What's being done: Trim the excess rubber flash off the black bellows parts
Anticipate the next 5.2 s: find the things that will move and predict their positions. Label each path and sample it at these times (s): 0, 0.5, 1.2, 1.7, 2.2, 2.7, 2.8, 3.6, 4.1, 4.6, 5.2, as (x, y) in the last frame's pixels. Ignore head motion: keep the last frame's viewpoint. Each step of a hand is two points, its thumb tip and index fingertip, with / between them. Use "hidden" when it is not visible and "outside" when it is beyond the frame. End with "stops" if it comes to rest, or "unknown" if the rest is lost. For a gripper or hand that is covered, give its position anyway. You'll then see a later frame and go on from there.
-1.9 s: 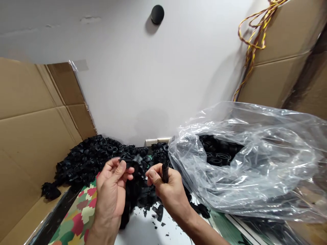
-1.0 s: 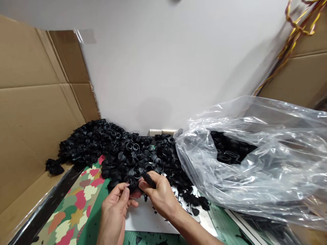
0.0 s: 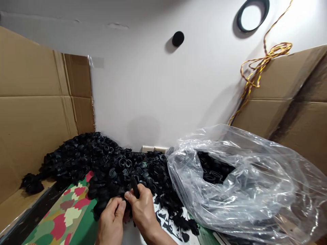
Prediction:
black rubber bellows part: (127, 206) (126, 203) (115, 210) (133, 208) (138, 205) (142, 201) (142, 200) (146, 201) (142, 202) (142, 210) (144, 205)
black-handled trimming tool: (135, 191) (135, 186) (143, 195) (144, 203) (166, 185) (182, 185) (183, 185) (172, 188) (177, 194) (192, 181) (160, 192)
left hand: (128, 198)/(127, 208) (128, 206)/(128, 214) (114, 211)/(118, 202) (131, 212)/(132, 214) (137, 211)/(136, 209) (141, 199)/(142, 189) (141, 196)/(144, 187) (148, 203)/(147, 191) (143, 202)/(141, 189) (142, 201)/(149, 199) (145, 204)/(145, 194)
right hand: (128, 194)/(130, 197) (130, 193)/(130, 198) (139, 198)/(142, 204) (140, 203)/(139, 211) (162, 182)/(161, 185) (175, 182)/(161, 200) (176, 181)/(163, 201) (159, 192)/(155, 198) (164, 189)/(163, 196) (178, 178)/(176, 183) (155, 200)/(154, 209)

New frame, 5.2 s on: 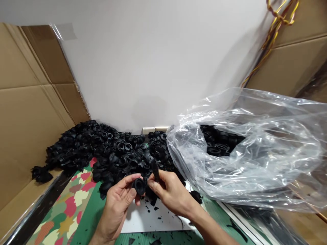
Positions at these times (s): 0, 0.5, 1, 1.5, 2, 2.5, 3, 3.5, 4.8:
black rubber bellows part: (139, 186) (143, 192) (139, 185) (138, 188) (138, 182) (135, 182) (135, 183) (135, 182) (140, 188)
black-handled trimming tool: (156, 172) (147, 186) (152, 174) (150, 185) (169, 169) (165, 168) (169, 164) (171, 167) (169, 169)
left hand: (139, 187)/(140, 176) (146, 195)/(146, 183) (141, 188)/(140, 176) (141, 189)/(142, 181) (136, 183)/(137, 173) (131, 182)/(133, 170) (132, 181)/(134, 171) (130, 178)/(137, 175) (136, 179)/(144, 181)
right hand: (151, 180)/(151, 188) (152, 194)/(150, 200) (152, 182)/(151, 187) (149, 199)/(155, 204) (165, 175)/(171, 183) (165, 177)/(166, 180) (161, 166)/(161, 173) (159, 173)/(154, 173) (155, 173)/(154, 180)

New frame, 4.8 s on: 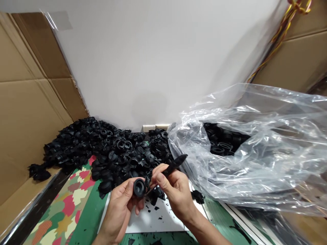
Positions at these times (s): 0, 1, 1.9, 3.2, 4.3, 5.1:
black rubber bellows part: (139, 189) (139, 194) (134, 183) (148, 189) (143, 181) (142, 190)
black-handled trimming tool: (170, 169) (139, 189) (154, 181) (163, 172) (159, 174) (169, 174)
left hand: (136, 179)/(144, 180) (141, 185)/(141, 187) (127, 179)/(134, 171) (141, 186)/(145, 191) (146, 183)/(143, 172) (142, 189)/(141, 183)
right hand: (156, 173)/(154, 180) (149, 194)/(144, 195) (138, 189)/(138, 185) (146, 177)/(152, 180) (147, 174)/(148, 180) (151, 183)/(151, 178)

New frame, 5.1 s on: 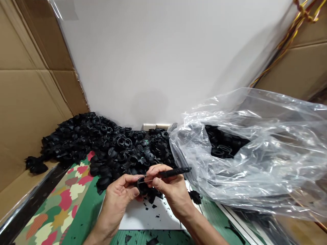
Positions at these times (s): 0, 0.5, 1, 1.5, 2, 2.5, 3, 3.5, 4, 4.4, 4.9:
black rubber bellows part: (142, 187) (142, 187) (143, 188) (145, 189) (143, 188) (146, 190) (142, 186) (144, 186) (147, 188) (147, 190) (148, 192)
black-handled trimming tool: (170, 173) (169, 175) (169, 177) (185, 171) (170, 174) (166, 168) (169, 166) (155, 172) (153, 172) (152, 177) (152, 178)
left hand: (141, 186)/(140, 181) (142, 186)/(139, 183) (141, 187)/(139, 186) (143, 188)/(142, 186) (142, 187)/(137, 189) (145, 190)/(142, 191) (139, 183)/(137, 183) (140, 184)/(139, 181) (141, 186)/(143, 188) (140, 188)/(143, 194) (137, 185)/(139, 195)
right hand: (151, 181)/(152, 176) (148, 181)/(150, 178) (146, 183)/(148, 184) (164, 169)/(163, 172) (150, 180)/(151, 181) (152, 173)/(152, 180) (160, 164)/(159, 174) (143, 175)/(145, 184) (148, 177)/(149, 186) (148, 181)/(153, 189) (150, 184)/(153, 192)

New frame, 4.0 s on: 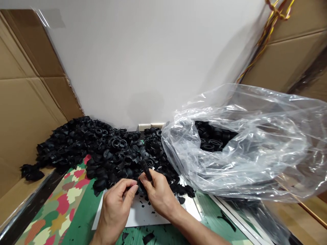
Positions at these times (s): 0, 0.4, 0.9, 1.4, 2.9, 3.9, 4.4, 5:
left hand: (135, 185)/(138, 187) (134, 187)/(138, 193) (131, 185)/(134, 194) (133, 193)/(141, 194) (132, 189)/(130, 199) (139, 185)/(135, 197) (135, 182)/(134, 195) (139, 188)/(138, 193)
right hand: (142, 177)/(143, 185) (143, 180)/(147, 188) (143, 182)/(147, 190) (143, 184)/(147, 191) (142, 179)/(142, 185) (142, 180)/(142, 187) (140, 178)/(141, 184) (141, 176)/(142, 184)

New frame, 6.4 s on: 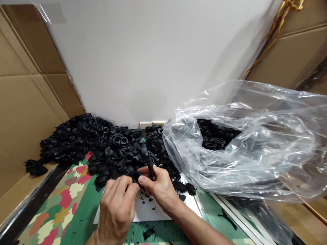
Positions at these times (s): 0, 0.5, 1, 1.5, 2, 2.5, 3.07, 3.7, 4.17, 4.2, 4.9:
black rubber bellows part: (139, 179) (140, 179) (142, 176) (135, 176) (135, 178) (136, 185) (131, 179) (132, 180) (129, 179) (129, 179) (132, 179)
black-handled trimming tool: (151, 169) (149, 177) (157, 169) (157, 166) (141, 195) (148, 175) (150, 180) (134, 192) (159, 162) (158, 162) (130, 205)
left hand: (134, 186)/(139, 191) (132, 181)/(137, 191) (135, 183)/(130, 189) (136, 180)/(132, 169) (136, 184)/(133, 172) (135, 188)/(133, 177) (130, 185)/(129, 171) (135, 185)/(132, 174) (127, 179)/(129, 168) (127, 179)/(129, 168) (133, 182)/(131, 171)
right hand: (136, 177)/(138, 173) (146, 176)/(139, 177) (146, 169)/(143, 168) (145, 168)/(143, 170) (148, 191)/(139, 192) (150, 179)/(148, 179) (141, 188)/(139, 191) (144, 189)/(141, 187) (152, 166)/(156, 172) (151, 168)/(155, 174) (142, 189)/(136, 192)

